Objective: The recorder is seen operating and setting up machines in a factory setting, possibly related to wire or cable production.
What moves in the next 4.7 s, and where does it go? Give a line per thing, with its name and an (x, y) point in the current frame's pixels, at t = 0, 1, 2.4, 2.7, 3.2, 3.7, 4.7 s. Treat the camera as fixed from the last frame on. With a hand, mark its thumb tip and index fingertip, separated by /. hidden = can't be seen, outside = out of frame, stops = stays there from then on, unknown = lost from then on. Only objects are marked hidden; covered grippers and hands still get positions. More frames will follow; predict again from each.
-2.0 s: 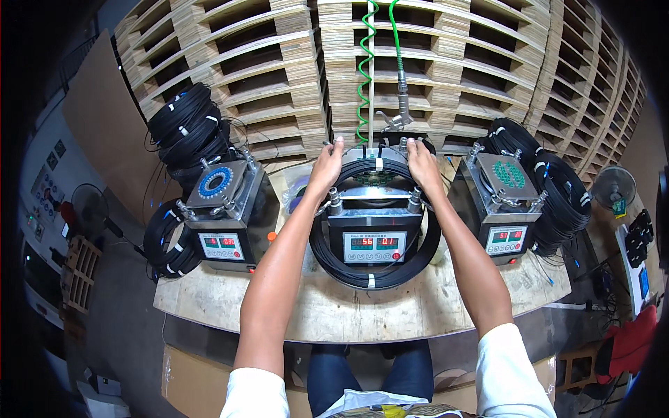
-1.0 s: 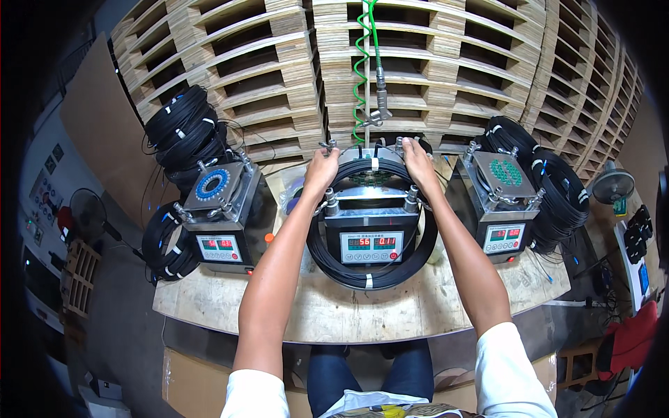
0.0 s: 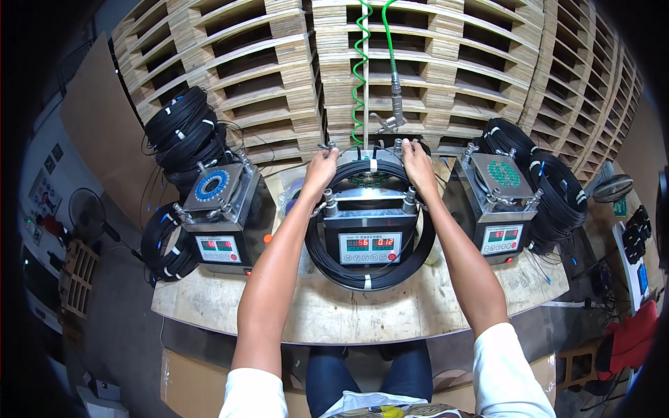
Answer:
left hand: (336, 149)/(327, 153) (336, 146)/(326, 154) (333, 136)/(323, 146) stops

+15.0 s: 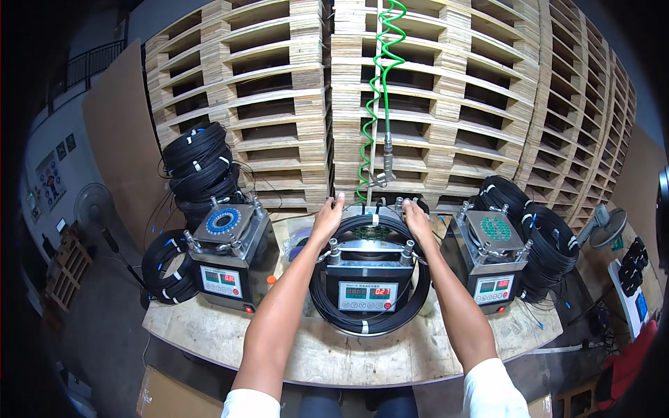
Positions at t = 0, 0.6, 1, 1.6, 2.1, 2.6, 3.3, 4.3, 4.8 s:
metal clamp lever: (409, 201) (407, 200) (405, 199) (408, 200) (406, 199) (406, 200) (406, 200) (407, 202) (395, 192)
right hand: (404, 201)/(403, 204) (404, 198)/(404, 197) (403, 199)/(402, 204) (404, 198)/(405, 203) (403, 198)/(403, 203) (404, 197)/(404, 203) (403, 198)/(402, 204) (399, 193)/(400, 199) (390, 192)/(398, 189)

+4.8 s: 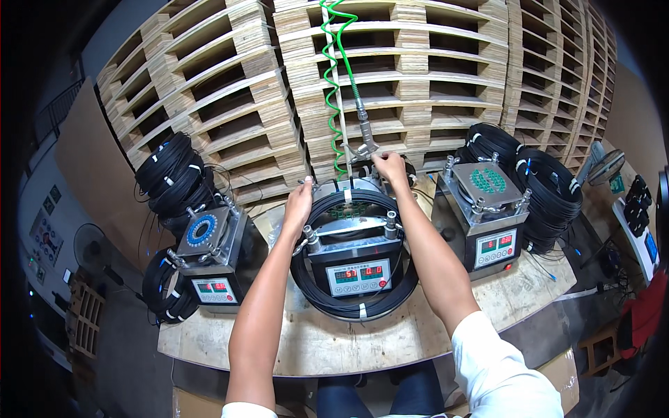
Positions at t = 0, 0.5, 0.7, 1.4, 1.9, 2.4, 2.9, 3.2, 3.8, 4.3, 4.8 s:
metal clamp lever: (304, 183) (306, 182) (306, 182) (308, 182) (312, 181) stops
metal clamp lever: (378, 159) (377, 164) (367, 169) (380, 168) (382, 169) (387, 169) (382, 169) (386, 168) (388, 169) (386, 169) (384, 174)
metal clamp lever: (306, 239) (306, 239) (306, 239) (306, 239) (306, 239) (306, 239) (306, 239) (309, 238) (307, 241) (327, 240) (317, 236)
left hand: (308, 178)/(309, 187) (313, 176)/(306, 185) (314, 175)/(304, 183) (304, 176)/(308, 182) (314, 172)/(313, 177) (310, 174)/(312, 176) (308, 165)/(330, 176) (308, 226)/(301, 219) (305, 245)/(296, 244) (335, 247)/(317, 222) (339, 239)/(301, 210)
right hand: (373, 160)/(382, 155) (372, 168)/(381, 156) (370, 166)/(376, 156) (384, 165)/(385, 160) (389, 169)/(390, 166) (389, 173)/(391, 167) (389, 174)/(391, 168) (390, 170)/(392, 165) (391, 168)/(391, 165) (389, 171)/(389, 168) (416, 208)/(421, 217)

